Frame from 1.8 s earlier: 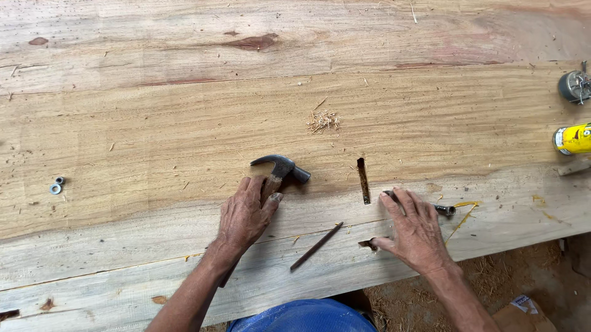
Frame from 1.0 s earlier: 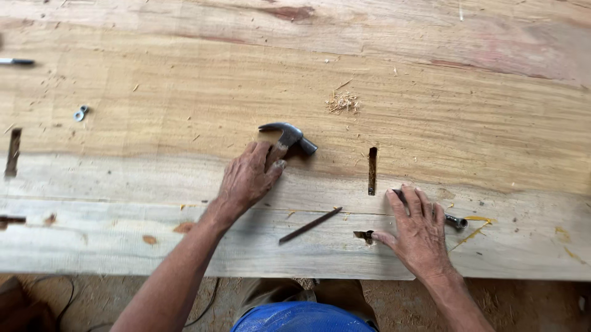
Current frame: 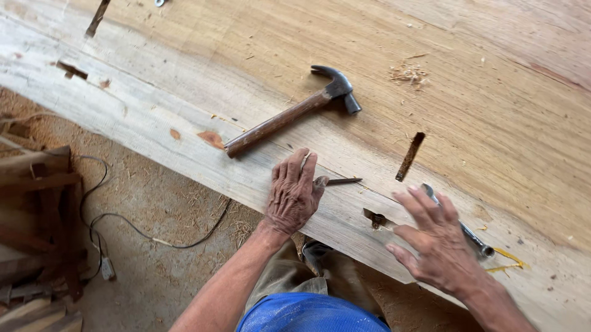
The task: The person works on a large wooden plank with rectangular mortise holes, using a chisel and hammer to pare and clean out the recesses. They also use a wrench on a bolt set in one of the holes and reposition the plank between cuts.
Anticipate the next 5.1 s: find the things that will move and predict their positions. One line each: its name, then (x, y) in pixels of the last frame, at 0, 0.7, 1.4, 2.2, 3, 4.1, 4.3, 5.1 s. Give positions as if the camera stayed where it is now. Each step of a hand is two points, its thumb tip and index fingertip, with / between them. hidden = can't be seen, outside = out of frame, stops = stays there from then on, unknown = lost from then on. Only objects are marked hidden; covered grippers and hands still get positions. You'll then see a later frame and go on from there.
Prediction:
claw hammer with wooden handle: (295, 113) (295, 113) (295, 113) (312, 110) (391, 126) (389, 124) (395, 117) (384, 126)
silver combination wrench: (460, 224) (460, 224) (460, 224) (454, 233) (441, 203) (440, 205) (437, 207) (441, 212)
left hand: (324, 181)/(313, 153) (325, 182)/(313, 153) (325, 181)/(313, 152) (306, 133)/(297, 119) (382, 151)/(380, 139) (386, 132)/(388, 135) (382, 148)/(380, 144) (377, 150)/(374, 147)
right hand: (387, 252)/(390, 228) (382, 255)/(383, 222) (379, 258)/(380, 224) (450, 233)/(453, 231) (435, 194)/(426, 198) (434, 195)/(423, 203) (436, 194)/(425, 203) (442, 204)/(430, 209)

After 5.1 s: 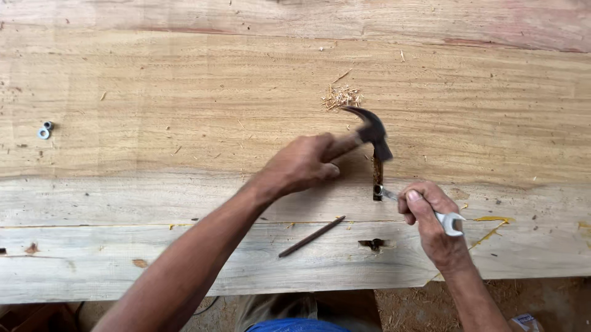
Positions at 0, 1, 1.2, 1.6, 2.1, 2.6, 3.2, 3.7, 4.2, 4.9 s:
claw hammer with wooden handle: (332, 152) (218, 190) (215, 194) stops
silver combination wrench: (417, 207) (418, 190) (418, 190) (418, 190) (418, 190) (418, 190) (418, 190) (418, 190) (418, 190) (400, 221)
left hand: (336, 169)/(332, 166) (237, 205)/(203, 191) (237, 203)/(203, 191) (236, 202)/(202, 190) (237, 202)/(203, 189) (236, 203)/(203, 189) (235, 204)/(203, 191) (238, 210)/(203, 194) (252, 217)/(218, 198) (387, 205)/(359, 194)
right hand: (415, 196)/(406, 203) (387, 264)/(376, 236) (383, 261)/(365, 234) (384, 262)/(374, 233) (386, 259)/(370, 229) (385, 261)/(372, 231) (380, 262)/(362, 232) (378, 257)/(367, 236) (432, 224)/(435, 200) (388, 214)/(396, 209)

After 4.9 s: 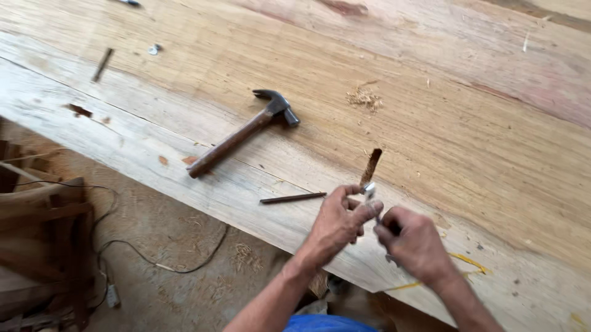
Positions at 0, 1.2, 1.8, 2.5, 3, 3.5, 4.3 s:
silver combination wrench: (379, 219) (373, 248) (315, 229) (312, 228) (320, 239) (372, 248) (370, 251)
left hand: (375, 206)/(357, 195) (398, 256)/(388, 256) (311, 217)/(316, 222) (297, 215)/(302, 220) (322, 233)/(328, 235) (400, 257)/(394, 252) (398, 261)/(393, 259)
right hand: (378, 228)/(387, 228) (447, 265)/(447, 257) (478, 282)/(482, 280) (483, 257)/(485, 252) (479, 253)/(480, 249) (486, 251)/(486, 250) (491, 255)/(493, 254)

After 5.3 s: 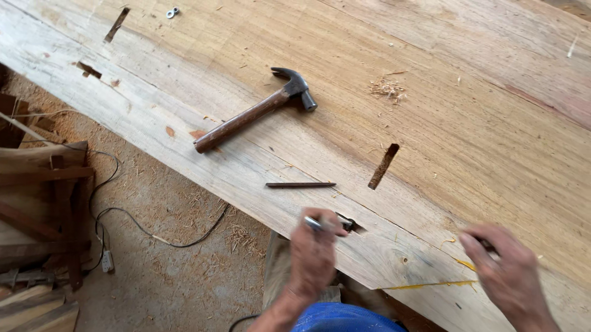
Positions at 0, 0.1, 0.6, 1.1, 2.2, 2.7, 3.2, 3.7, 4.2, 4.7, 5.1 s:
silver combination wrench: (328, 224) (318, 213) (382, 247) (317, 214) (315, 223) (321, 213) (324, 212) (334, 221) (384, 247) (319, 221) (326, 215)
left hand: (333, 218)/(335, 223) (309, 197)/(318, 208) (407, 255)/(399, 254) (302, 195)/(309, 204) (305, 212)/(314, 226) (312, 188)/(323, 202) (319, 188)/(325, 201) (336, 200)/(336, 217) (420, 253)/(404, 259) (313, 205)/(324, 218) (324, 199)/(330, 210)
right hand: (463, 240)/(463, 234) (430, 218)/(429, 211) (395, 187)/(395, 183) (392, 200)/(384, 184) (376, 200)/(376, 186) (378, 199)/(377, 185) (376, 197)/(376, 184) (380, 202)/(380, 188) stops

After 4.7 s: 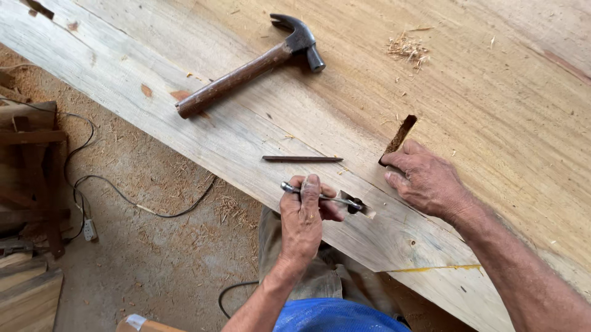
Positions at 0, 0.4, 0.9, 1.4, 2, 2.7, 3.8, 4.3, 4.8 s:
claw hammer with wooden handle: (251, 70) (251, 70) (251, 70) (251, 70) (264, 79) outside (299, 301) (206, 98) (212, 72)
silver combination wrench: (320, 196) (328, 190) (374, 219) (292, 159) (307, 97) stops
thin dark pointed steel chisel: (302, 159) (302, 159) (302, 159) (302, 159) (302, 159) (302, 159) (302, 159) (302, 159) (303, 176)
left hand: (313, 178)/(324, 192) (327, 172)/(332, 184) (388, 216)/(383, 220) (318, 151)/(322, 159) (270, 94)/(252, 85) outside (300, 285)/(308, 291) (220, 116)/(207, 123) (321, 180)/(323, 168)
right hand: (388, 177)/(385, 163) (388, 178)/(384, 163) (385, 177)/(383, 163) (389, 175)/(386, 163) (398, 188)/(405, 174) (390, 147)/(391, 131) (377, 143)/(371, 134) (387, 176)/(388, 161) (395, 192)/(396, 178)

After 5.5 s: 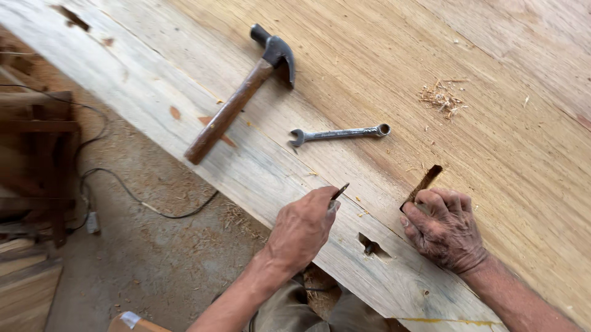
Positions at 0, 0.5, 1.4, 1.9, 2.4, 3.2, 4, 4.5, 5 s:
silver combination wrench: (340, 135) (344, 128) (336, 126) (335, 228) (340, 248) (395, 269) (360, 257) (375, 267) (409, 286)
thin dark pointed steel chisel: (321, 207) (307, 187) stops
left hand: (331, 207)/(331, 193) (335, 128)/(330, 120) (345, 126)/(348, 116) (331, 227)/(327, 228) (327, 248)/(323, 242) (375, 267)/(371, 255) (361, 235)/(365, 238) (379, 239)/(370, 239) (433, 291)/(415, 294)
right hand: (405, 223)/(406, 210) (398, 221)/(399, 206) (399, 223)/(399, 208) (393, 221)/(394, 206) (387, 216)/(390, 204) (389, 216)/(391, 204) (392, 214)/(393, 201) (387, 212)/(388, 201) (391, 211)/(393, 202)

